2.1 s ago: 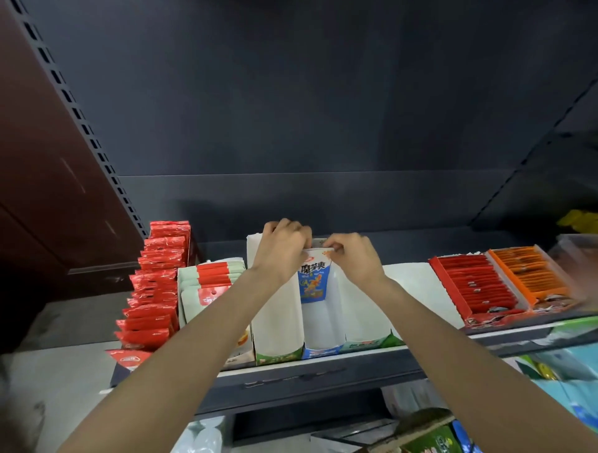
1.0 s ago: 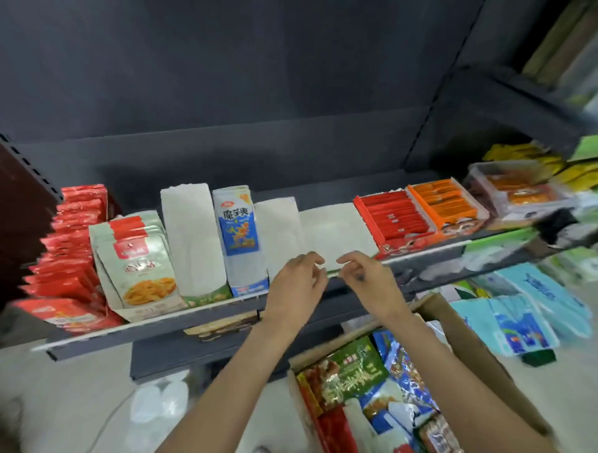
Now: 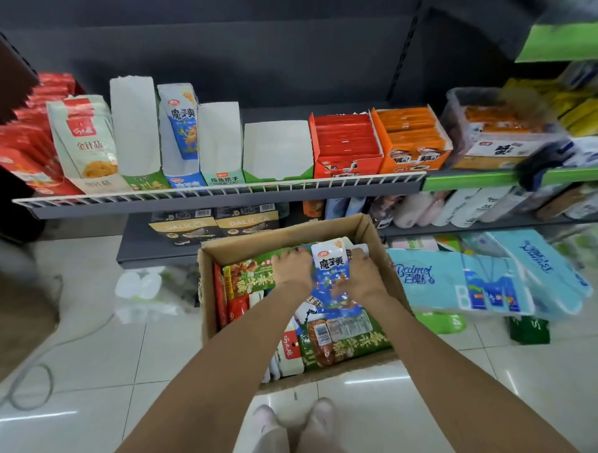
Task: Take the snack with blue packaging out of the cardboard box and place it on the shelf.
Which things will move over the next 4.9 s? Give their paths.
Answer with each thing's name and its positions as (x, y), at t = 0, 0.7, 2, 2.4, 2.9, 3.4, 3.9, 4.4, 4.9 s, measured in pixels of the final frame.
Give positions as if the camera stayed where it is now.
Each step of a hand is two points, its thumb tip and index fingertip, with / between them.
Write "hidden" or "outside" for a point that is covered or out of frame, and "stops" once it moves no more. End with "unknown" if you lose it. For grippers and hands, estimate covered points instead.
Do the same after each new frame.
pair of blue snack packets: (332, 275) (320, 213) (177, 99) (188, 114) (195, 137) (191, 121) (185, 130) stops
blue snack packet: hidden hidden hidden hidden hidden hidden (303, 254) (320, 262) (335, 268)
left hand: (314, 273)/(301, 257) (293, 243)/(282, 231) (148, 74)/(130, 59) (149, 79)/(142, 69) (164, 97)/(165, 81) (159, 97)/(166, 90) (271, 232)/(274, 227) (275, 296)/(277, 267) (279, 288)/(283, 282)
right hand: (333, 287)/(350, 260) (329, 221)/(326, 216) (169, 100)/(176, 95) (182, 111)/(193, 110) (182, 102)/(184, 98) (185, 103)/(181, 97) (307, 236)/(303, 233) (330, 274)/(339, 244) (341, 272)/(347, 264)

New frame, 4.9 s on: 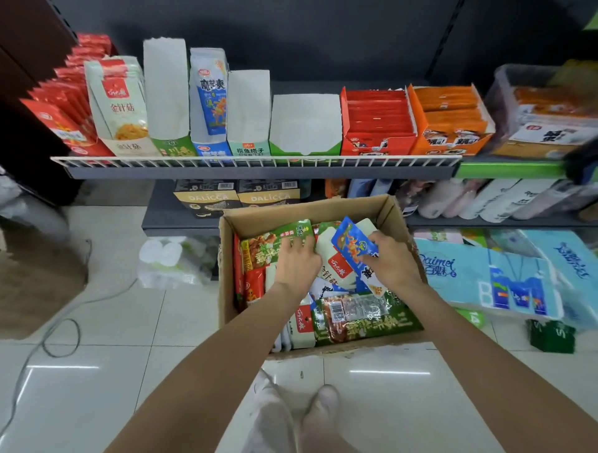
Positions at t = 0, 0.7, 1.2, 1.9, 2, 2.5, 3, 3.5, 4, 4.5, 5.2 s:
blue snack packet: (355, 247) (365, 219) (312, 179) (200, 72) (195, 72) (209, 96) (213, 102) stops
blue snack packet: hidden (309, 232) (265, 163) (205, 75) (199, 75) (212, 99) (213, 104) stops
blue snack packet: (369, 277) (369, 277) (369, 277) (369, 277) (369, 277) hidden hidden hidden (366, 272) (373, 268) (338, 200)
blue snack packet: hidden hidden hidden hidden hidden hidden hidden hidden hidden (322, 272) (286, 197)
left hand: (296, 262)/(301, 257) (282, 210)/(289, 212) (207, 160)/(215, 159) (173, 76)/(166, 46) (176, 67)/(174, 37) (181, 49)/(192, 43) (188, 58)/(196, 43) (245, 127)/(250, 125) (322, 276)/(327, 264) (333, 257)/(333, 256) (293, 147)/(279, 147)
right hand: (361, 252)/(368, 244) (371, 204)/(378, 209) (322, 165)/(322, 154) (199, 66)/(190, 48) (196, 63)/(184, 51) (214, 66)/(209, 63) (213, 61)/(213, 54) (280, 153)/(270, 149) (367, 282)/(361, 248) (369, 242)/(367, 240) (350, 162)/(349, 159)

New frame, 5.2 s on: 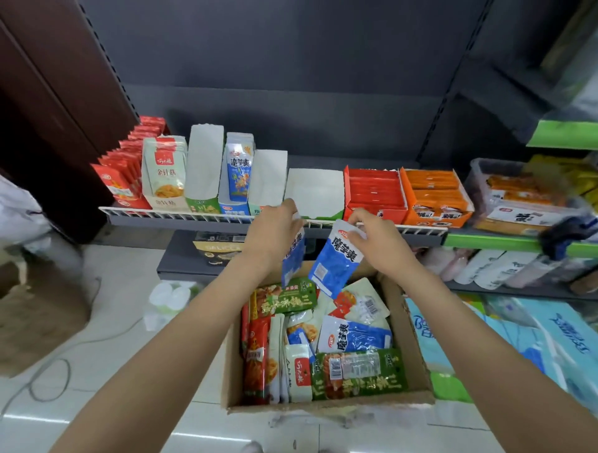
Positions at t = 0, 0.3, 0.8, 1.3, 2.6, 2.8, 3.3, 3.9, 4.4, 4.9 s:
blue snack packet: (337, 260) (292, 207) (232, 162) (257, 156) (239, 180) (238, 177) (237, 172) stops
blue snack packet: (293, 254) (292, 240) (236, 188) (227, 163) (237, 177) (235, 174) stops
blue snack packet: (354, 336) (354, 336) (354, 336) (354, 336) (354, 336) (354, 336) (354, 336) (339, 335) (361, 307) (366, 292)
blue snack packet: (300, 342) (300, 342) (300, 342) (300, 342) (300, 342) (300, 342) (300, 342) (307, 339) (314, 319) (335, 254)
left hand: (302, 216)/(290, 215) (270, 199)/(270, 192) (210, 154)/(216, 153) (194, 137)/(211, 135) (222, 144)/(227, 148) (217, 140)/(224, 136) (244, 189)/(248, 189) (296, 329)/(307, 318) (296, 287)/(301, 290) (297, 237)/(297, 233)
right hand: (348, 230)/(346, 228) (287, 196)/(289, 202) (216, 169)/(216, 162) (254, 139)/(255, 136) (235, 151)/(237, 151) (234, 153)/(237, 144) (270, 198)/(266, 196) (344, 340)/(341, 312) (374, 298)/(371, 293) (386, 273)/(382, 261)

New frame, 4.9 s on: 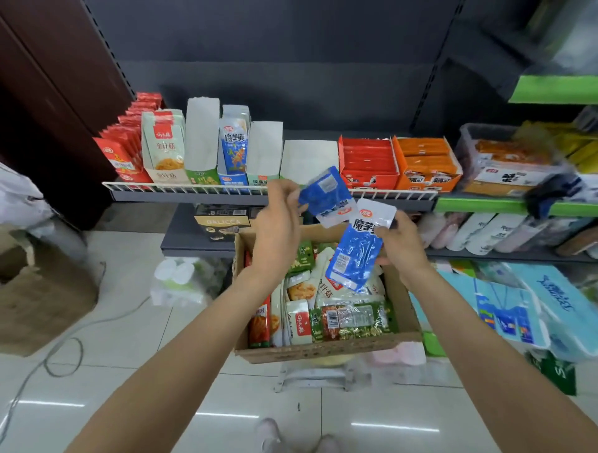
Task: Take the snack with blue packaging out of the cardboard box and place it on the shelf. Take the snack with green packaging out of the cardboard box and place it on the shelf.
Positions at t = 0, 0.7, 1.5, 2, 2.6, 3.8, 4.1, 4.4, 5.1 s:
blue snack packet: (360, 245) (233, 193) (201, 125) (223, 114) (226, 116) (234, 147) stops
blue snack packet: (328, 197) (225, 192) (199, 142) (223, 124) (228, 123) (236, 145) stops
red snack packet: (261, 322) (261, 322) (261, 322) (261, 322) (261, 322) (261, 322) (261, 322) (261, 322) (274, 310)
left hand: (293, 184)/(293, 182) (224, 197)/(226, 179) (208, 150)/(190, 142) (209, 119)/(206, 110) (220, 106)/(216, 98) (208, 152)/(215, 153) (231, 229)/(238, 229) (256, 270)/(264, 275) (273, 302)/(277, 281)
right hand: (377, 226)/(374, 215) (258, 179)/(254, 173) (218, 119)/(207, 116) (233, 113)/(231, 110) (233, 112)/(233, 105) (237, 159)/(231, 155) (268, 242)/(269, 236) (262, 297)/(291, 269) (285, 288)/(289, 289)

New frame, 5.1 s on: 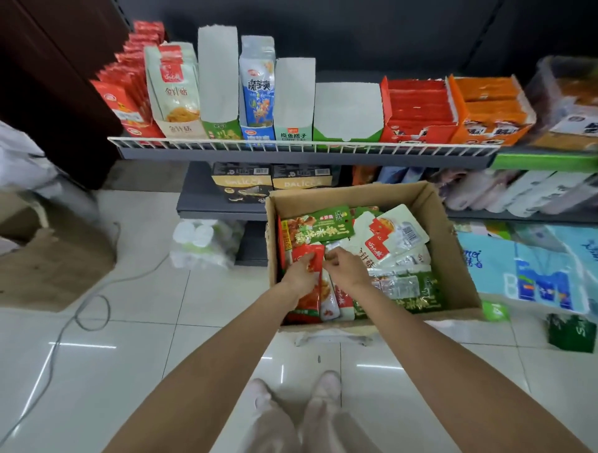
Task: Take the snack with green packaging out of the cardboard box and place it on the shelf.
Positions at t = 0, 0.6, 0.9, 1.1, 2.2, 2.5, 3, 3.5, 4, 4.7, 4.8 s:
red snack packet: (307, 280) (347, 246) (356, 226) (341, 209) (138, 112) (141, 103) (149, 122) (144, 114) (134, 117) (123, 109) (123, 109)
red snack packet: (281, 245) (291, 227) (338, 219) (335, 208) (99, 95) (111, 86) (126, 106) stops
left hand: (311, 274)/(313, 251) (299, 244)/(297, 230) (321, 262)/(329, 234) (328, 242)/(333, 224) (90, 121)/(92, 105) (102, 100)/(102, 83) (109, 112)/(111, 103) (105, 100)/(102, 81) (105, 109)/(103, 100) (117, 106)/(124, 98) (139, 119)/(150, 115)
right hand: (322, 260)/(325, 259) (358, 232)/(364, 226) (362, 204)/(354, 211) (339, 203)/(339, 200) (83, 96)/(92, 73) (93, 90)/(105, 73) (123, 110)/(128, 105) (140, 115)/(153, 117) (134, 117)/(146, 118) (149, 108)/(147, 104) (170, 123)/(166, 118)

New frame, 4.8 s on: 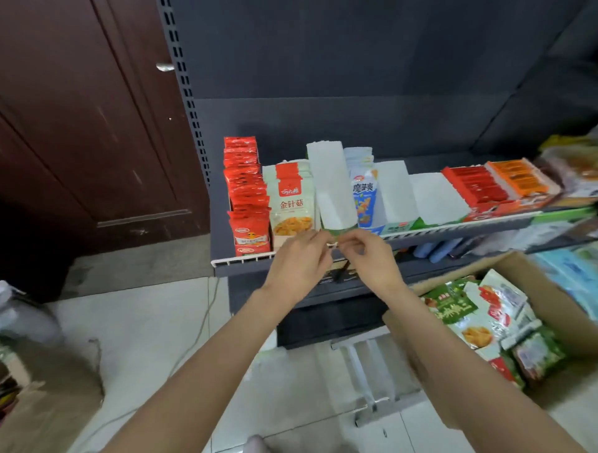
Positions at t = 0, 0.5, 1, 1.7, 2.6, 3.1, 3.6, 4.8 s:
pale green snack pouch: (484, 327) (484, 327) (485, 314) (521, 289) (488, 249) (395, 227) (312, 188) (297, 200)
pale green snack pouch: hidden hidden hidden hidden (557, 267) (411, 233) (316, 186) (300, 203)
left hand: (327, 250)/(330, 243) (483, 319)/(466, 296) (487, 339)/(461, 299) (524, 302)/(491, 269) (500, 259)/(488, 244) (393, 239)/(394, 228) (297, 179)/(290, 140) (306, 181)/(310, 168)
right hand: (345, 246)/(336, 241) (500, 330)/(501, 305) (503, 315)/(501, 299) (552, 286)/(553, 281) (570, 250)/(555, 246) (417, 220)/(413, 209) (319, 183)/(320, 167) (328, 189)/(323, 181)

